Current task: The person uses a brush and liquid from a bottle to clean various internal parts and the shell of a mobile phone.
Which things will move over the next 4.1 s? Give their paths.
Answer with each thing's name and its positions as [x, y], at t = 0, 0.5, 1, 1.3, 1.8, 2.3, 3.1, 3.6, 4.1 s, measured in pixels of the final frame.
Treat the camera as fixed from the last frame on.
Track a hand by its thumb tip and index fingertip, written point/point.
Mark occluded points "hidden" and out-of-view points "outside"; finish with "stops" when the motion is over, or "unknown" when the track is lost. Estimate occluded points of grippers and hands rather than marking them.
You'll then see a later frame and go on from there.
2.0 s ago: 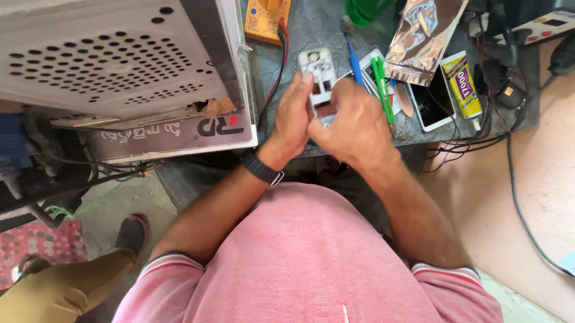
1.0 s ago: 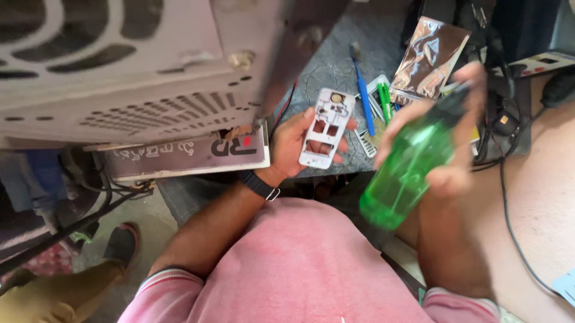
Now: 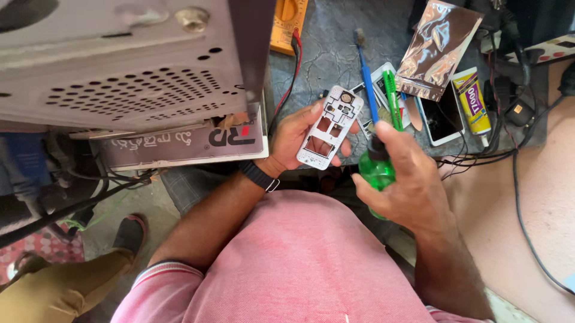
white phone housing frame: [330, 127] [328, 129] [312, 114] [312, 114] [316, 116] [317, 119] [321, 131] [322, 130] [320, 126]
green spray bottle: [378, 172] [381, 163] [372, 11] [350, 14] [346, 28] [347, 30] [354, 184] [351, 179] [362, 197]
blue toothbrush: [367, 79] [367, 79] [367, 79] [367, 79] [358, 69] [353, 109] stops
left hand: [317, 100]/[348, 106] [315, 101]/[347, 97] [299, 93]/[328, 88] [298, 92]/[329, 88] [304, 97]/[330, 93] [301, 96]/[334, 99] [307, 106]/[339, 91] [309, 104]/[339, 90] [302, 102]/[334, 91]
right hand: [359, 179]/[387, 125] [359, 161]/[390, 107] [357, 17]/outside [331, 21]/outside [356, 75]/[362, 59] [326, 34]/outside [335, 183]/[360, 133] [329, 167]/[351, 122] [343, 199]/[371, 148]

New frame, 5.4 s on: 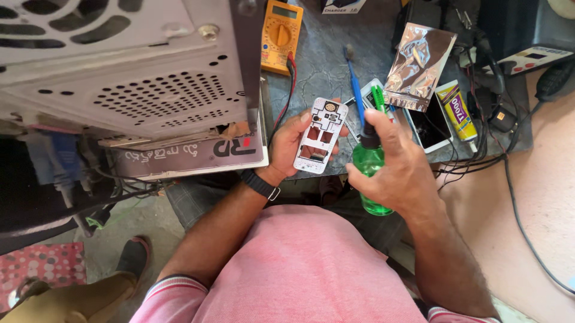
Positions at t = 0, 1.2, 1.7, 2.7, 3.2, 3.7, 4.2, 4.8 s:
white phone housing frame: [321, 135] [315, 125] [317, 135] [320, 141] [321, 142] [322, 141] [323, 144] [322, 146]
green spray bottle: [372, 166] [337, 26] [327, 47] stops
blue toothbrush: [356, 88] [356, 88] [355, 81] [352, 126] [355, 127] [341, 134] [362, 125] [360, 127]
left hand: [306, 111]/[336, 102] [309, 110]/[325, 105] [314, 129]/[327, 94] [322, 148]/[337, 105] [323, 149]/[338, 107] [325, 151]/[338, 106] [326, 154]/[341, 108] [325, 157]/[342, 110]
right hand: [349, 166]/[371, 112] [314, 26]/outside [355, 84]/[365, 85] [375, 138]/[357, 118] [378, 139]/[361, 120] [366, 146]/[349, 129] [382, 140]/[368, 121] [380, 138]/[366, 121]

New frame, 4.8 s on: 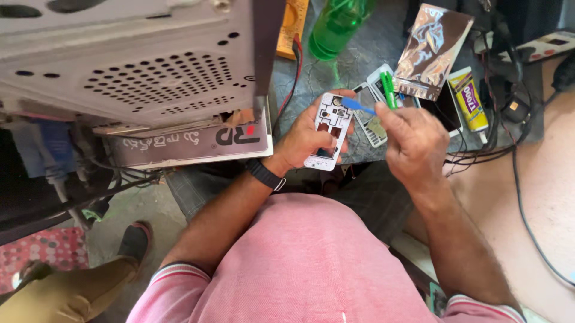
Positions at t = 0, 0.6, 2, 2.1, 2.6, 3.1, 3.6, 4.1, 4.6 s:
blue toothbrush: [372, 111] [371, 117] [338, 165] [351, 167] [342, 171] [352, 131] [358, 124] [364, 124] [381, 118]
left hand: [332, 143]/[351, 93] [331, 144]/[351, 94] [325, 100]/[354, 93] [327, 103]/[354, 94] [326, 104]/[350, 94] [301, 95]/[355, 94] stops
right hand: [390, 124]/[377, 106] [391, 128]/[376, 109] [358, 175]/[342, 160] [365, 175]/[352, 159] [363, 181]/[345, 165] [374, 143]/[354, 123] [377, 138]/[363, 117] [381, 138]/[367, 116] [391, 130]/[386, 110]

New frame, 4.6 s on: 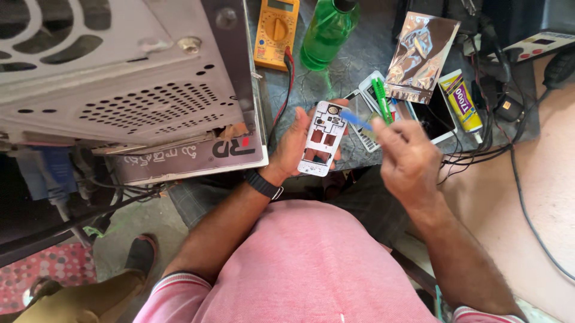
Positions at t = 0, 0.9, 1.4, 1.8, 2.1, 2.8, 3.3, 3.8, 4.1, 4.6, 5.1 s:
white phone housing frame: [323, 138] [325, 136] [324, 137] [323, 136] [323, 137] [307, 126] [307, 146] [300, 151] [302, 151] [311, 144] [324, 130]
blue toothbrush: [370, 127] [368, 128] [348, 121] [351, 130] [371, 126] [373, 95] [365, 77] [372, 92] stops
phone circuit board with attached screen: hidden hidden hidden hidden hidden [328, 131] [328, 131] [322, 124] [323, 130] [342, 122] [355, 126]
left hand: [293, 109]/[343, 102] [298, 108]/[342, 102] [293, 108]/[341, 102] [293, 109]/[341, 102] [293, 107]/[340, 104] [277, 104]/[315, 91] [295, 124]/[311, 125] [292, 139]/[305, 126] [299, 137]/[306, 128] [309, 137]/[311, 127] [325, 131]/[310, 101]
right hand: [381, 138]/[375, 119] [380, 141]/[371, 122] [368, 133]/[352, 114] [368, 141]/[355, 122] [384, 136]/[374, 120] [377, 104]/[384, 94] [360, 104]/[367, 98] [311, 138]/[335, 117] [322, 147]/[337, 122] [352, 121]/[356, 125] [371, 121]/[364, 115]

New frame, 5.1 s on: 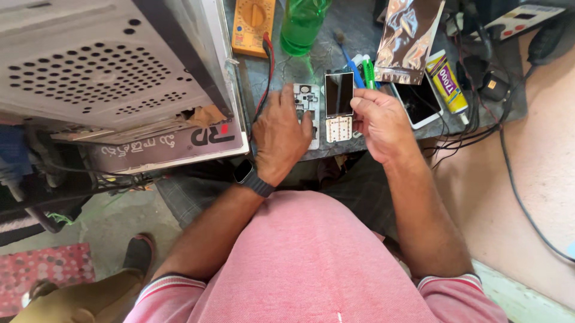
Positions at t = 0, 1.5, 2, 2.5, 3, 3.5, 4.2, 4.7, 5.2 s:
white phone housing frame: [307, 112] [298, 90] stops
phone circuit board with attached screen: [339, 106] [307, 106] [311, 106] [313, 106] [318, 120] [315, 126] [317, 132] stops
left hand: [308, 113]/[290, 81] [280, 92]/[324, 85] [293, 97]/[326, 89] [301, 104]/[322, 90] [292, 102]/[328, 98] [285, 103]/[329, 103] [284, 105]/[334, 110] [284, 107]/[334, 113] [285, 104]/[338, 110]
right hand: [356, 100]/[349, 94] [303, 125]/[319, 101] [305, 125]/[320, 100] [315, 125]/[326, 98] [353, 120]/[348, 100] [354, 129]/[351, 110] [366, 125]/[355, 113] stops

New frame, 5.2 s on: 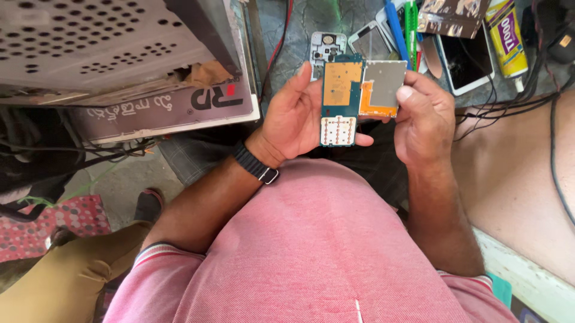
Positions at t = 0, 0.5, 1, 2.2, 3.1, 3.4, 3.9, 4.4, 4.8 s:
blue toothbrush: [395, 27] [395, 27] [395, 27] [358, 103] [339, 110] [351, 107] [340, 107] [331, 96] [333, 62]
phone circuit board with attached screen: [342, 100] [343, 96] [332, 88] [319, 63] [320, 63] [320, 61] stops
left hand: [302, 60]/[369, 72] [306, 59]/[364, 71] [324, 71]/[353, 61] [315, 53]/[340, 29] [314, 51]/[336, 30] [315, 50]/[338, 30] [317, 50]/[339, 27] [291, 33]/[332, 23] [316, 72]/[335, 40]
right hand: [406, 91]/[390, 74] [398, 95]/[385, 75] [445, 44]/[448, 25] [367, 133]/[353, 103] [359, 125]/[346, 94] [365, 129]/[357, 98] [359, 123]/[350, 94] [349, 122]/[341, 88] [349, 98]/[344, 57]

